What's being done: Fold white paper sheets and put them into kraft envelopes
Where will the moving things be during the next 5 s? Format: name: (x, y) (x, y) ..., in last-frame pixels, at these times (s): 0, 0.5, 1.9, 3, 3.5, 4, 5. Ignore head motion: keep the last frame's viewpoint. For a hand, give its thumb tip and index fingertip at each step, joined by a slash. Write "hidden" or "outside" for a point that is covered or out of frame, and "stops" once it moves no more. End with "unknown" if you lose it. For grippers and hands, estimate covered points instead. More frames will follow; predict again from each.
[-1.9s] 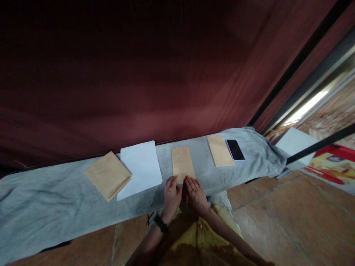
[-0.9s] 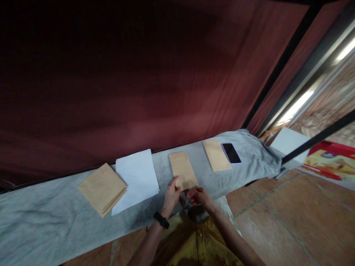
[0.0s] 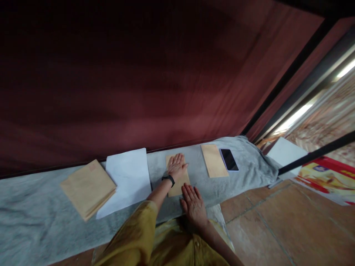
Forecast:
left hand: (187, 165)/(186, 156) (188, 174)/(188, 165) (188, 214)/(189, 198) (186, 211)/(188, 201) (184, 208)/(188, 199) (186, 190)/(190, 180) (186, 186)/(189, 175)
right hand: (182, 201)/(181, 188) (183, 201)/(181, 188) (177, 187)/(174, 178) (183, 186)/(182, 175) (188, 207)/(185, 192) (188, 206)/(188, 191) (187, 205)/(188, 190)

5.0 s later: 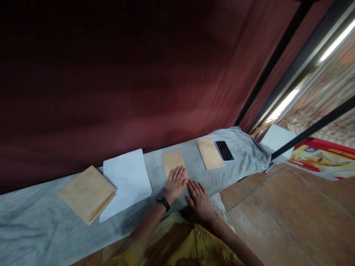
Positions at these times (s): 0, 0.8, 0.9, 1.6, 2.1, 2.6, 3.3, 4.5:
kraft envelope: (175, 168) (175, 168) (175, 168) (175, 161) (175, 173) (178, 173) (178, 175) (177, 176)
left hand: (185, 181)/(186, 170) (185, 195)/(188, 185) (184, 192)/(188, 183) (179, 177)/(181, 178) (175, 190)/(173, 192) (181, 187)/(182, 180) (185, 169)/(187, 161) (182, 214)/(182, 192)
right hand: (188, 198)/(187, 184) (193, 192)/(191, 181) (193, 192)/(190, 181) (197, 183)/(195, 175) (183, 199)/(178, 187) (181, 205)/(177, 194) (181, 204)/(179, 191) (185, 203)/(180, 194)

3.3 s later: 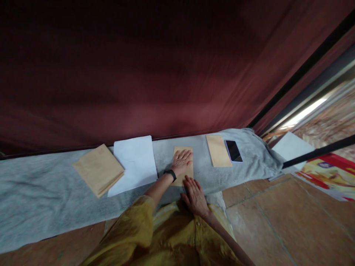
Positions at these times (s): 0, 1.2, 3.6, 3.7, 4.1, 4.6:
kraft envelope: (183, 166) (182, 167) (221, 152) stops
left hand: (191, 162)/(193, 155) (184, 204)/(187, 184) (177, 190)/(184, 183) (176, 190)/(184, 183) (177, 191)/(184, 183) (163, 182)/(162, 173)
right hand: (184, 195)/(184, 182) (188, 194)/(184, 185) (219, 160)/(220, 166) unknown

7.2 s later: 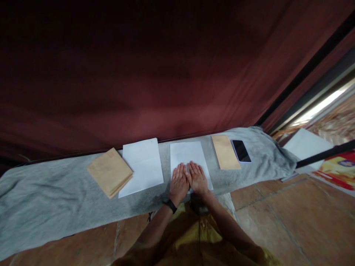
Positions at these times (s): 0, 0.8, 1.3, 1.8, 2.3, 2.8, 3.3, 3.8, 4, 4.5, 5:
left hand: (186, 178)/(186, 166) (181, 177)/(175, 167) (187, 165)/(188, 154) (184, 156)/(184, 148) (184, 151)/(183, 145) (184, 151)/(182, 144) (184, 151)/(182, 144) (184, 167)/(182, 158) (192, 183)/(192, 172) (180, 192)/(178, 180) (175, 193)/(183, 185)
right hand: (187, 174)/(188, 165) (201, 174)/(206, 165) (186, 164)/(185, 156) (186, 155)/(184, 149) (187, 149)/(187, 143) (194, 149)/(199, 144) (188, 171)/(190, 162) (198, 176)/(202, 166) (198, 176)/(202, 166) (205, 180)/(209, 170) (212, 181)/(207, 173)

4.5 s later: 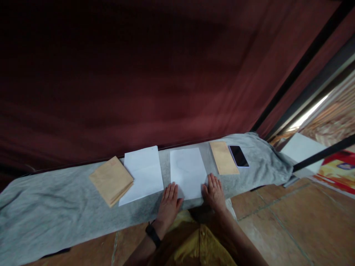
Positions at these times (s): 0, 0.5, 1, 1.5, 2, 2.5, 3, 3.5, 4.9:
left hand: (180, 198)/(178, 187) (176, 199)/(183, 192) (175, 191)/(179, 193) (174, 177)/(169, 166) (174, 181)/(173, 170) (188, 184)/(188, 173) (184, 183)/(179, 172) (190, 175)/(186, 165) (189, 175)/(186, 164)
right hand: (205, 186)/(208, 176) (212, 187)/(207, 179) (213, 182)/(214, 169) (207, 177)/(206, 179) (206, 176)/(206, 171) (193, 177)/(192, 170) (193, 178)/(195, 168) (199, 178)/(202, 168) (195, 167)/(198, 159)

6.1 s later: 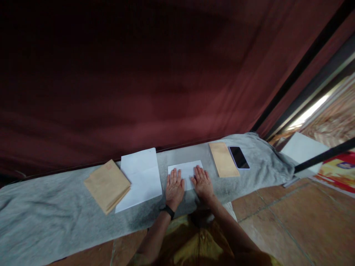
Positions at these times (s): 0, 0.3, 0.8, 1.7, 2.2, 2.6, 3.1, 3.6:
left hand: (181, 181)/(179, 171) (190, 178)/(188, 168) (184, 174)/(180, 165) (181, 177)/(177, 167) (179, 176)/(174, 167) unknown
right hand: (193, 179)/(195, 169) (198, 180)/(200, 169) (198, 179)/(200, 169) (194, 170)/(196, 162) (190, 186)/(189, 176) (188, 190)/(189, 177) (187, 191)/(185, 177) (200, 178)/(197, 178)

